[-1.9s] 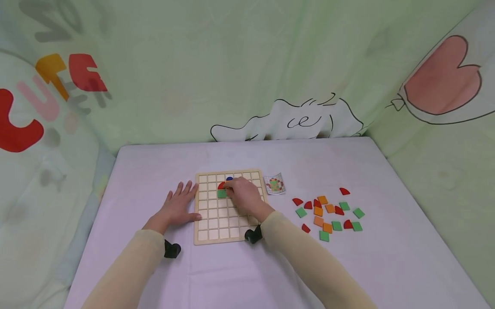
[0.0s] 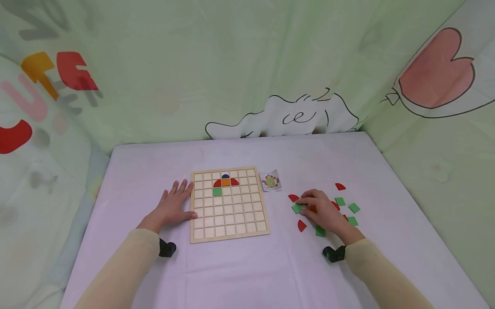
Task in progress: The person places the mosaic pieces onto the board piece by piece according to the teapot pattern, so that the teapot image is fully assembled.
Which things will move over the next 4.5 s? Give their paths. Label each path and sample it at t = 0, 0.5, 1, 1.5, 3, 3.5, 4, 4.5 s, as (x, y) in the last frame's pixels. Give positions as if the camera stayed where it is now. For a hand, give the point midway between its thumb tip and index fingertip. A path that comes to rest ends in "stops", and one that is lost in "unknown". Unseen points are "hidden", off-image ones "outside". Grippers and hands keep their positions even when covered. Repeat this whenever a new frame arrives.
green square tile: (297, 209) (295, 202) (274, 192) (248, 189) (225, 190) stops
right hand: (310, 208) (308, 203) (287, 192) (261, 188) (239, 190) (239, 190) (271, 183) (336, 190)

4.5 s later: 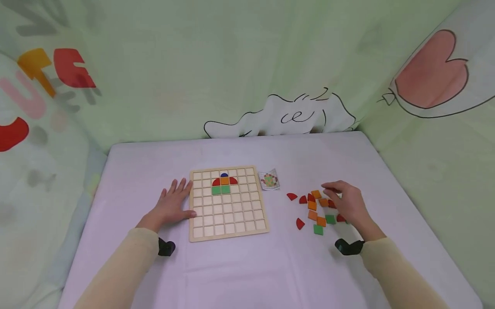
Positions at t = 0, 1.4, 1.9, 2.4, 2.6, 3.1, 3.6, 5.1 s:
green square tile: hidden (338, 199) (319, 188) (271, 182) (257, 183) (239, 187) (236, 187) (235, 189)
right hand: (334, 189) (349, 200) (332, 189) (285, 183) (269, 184) (252, 186) (248, 186) (257, 182)

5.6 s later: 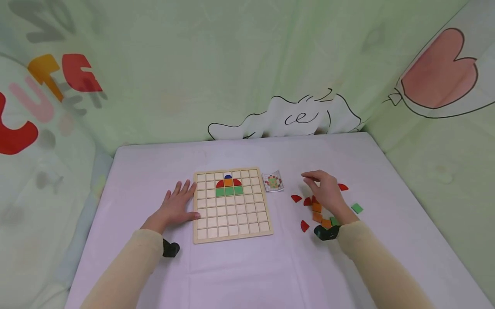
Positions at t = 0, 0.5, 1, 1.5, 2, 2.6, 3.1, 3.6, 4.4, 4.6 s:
green square tile: (357, 208) (357, 208) (357, 208) (356, 208) (355, 208) (348, 201) (319, 188) (290, 186) (249, 194) (240, 195)
right hand: (315, 178) (371, 191) (373, 208) (368, 210) (368, 210) (361, 202) (332, 188) (303, 186) (262, 193) (253, 196)

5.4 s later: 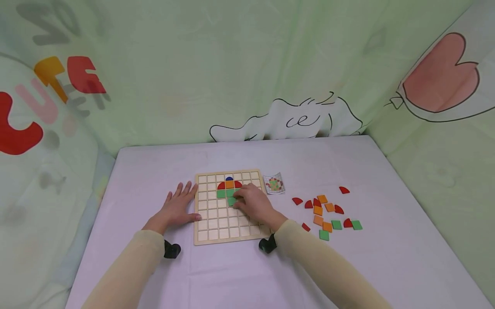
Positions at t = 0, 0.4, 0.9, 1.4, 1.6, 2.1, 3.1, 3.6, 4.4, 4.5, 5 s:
orange square tile: (322, 199) (322, 199) (322, 199) (322, 199) (322, 199) (322, 199) (322, 199) (322, 199) (323, 196) (323, 195) (312, 189)
right hand: (244, 202) (244, 202) (244, 201) (244, 202) (247, 200) (273, 194) (337, 190) (332, 197) (335, 197) (335, 196) (324, 190)

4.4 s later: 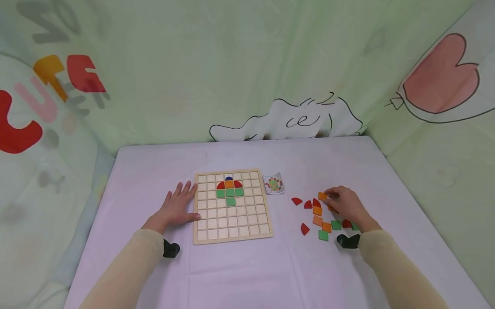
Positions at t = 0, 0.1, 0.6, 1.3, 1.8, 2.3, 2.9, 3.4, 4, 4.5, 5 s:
orange square tile: (323, 197) (322, 195) (312, 189) (269, 184) (243, 190) (226, 199) (222, 202) stops
right hand: (335, 197) (335, 197) (324, 190) (282, 186) (256, 191) (238, 199) (235, 203) (234, 204) (234, 202) (234, 202) (247, 193)

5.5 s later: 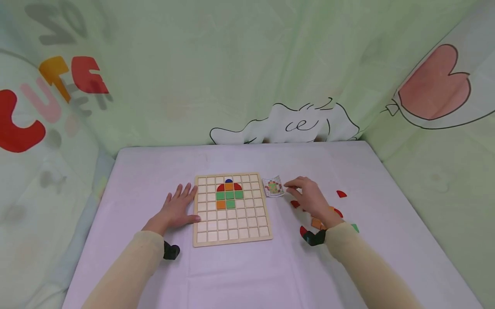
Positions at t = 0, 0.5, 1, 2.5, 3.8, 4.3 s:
orange square tile: (330, 210) (330, 210) (330, 208) (288, 198) (240, 203) (239, 203)
right hand: (297, 188) (349, 196) (342, 210) (302, 198) (253, 203) (252, 203)

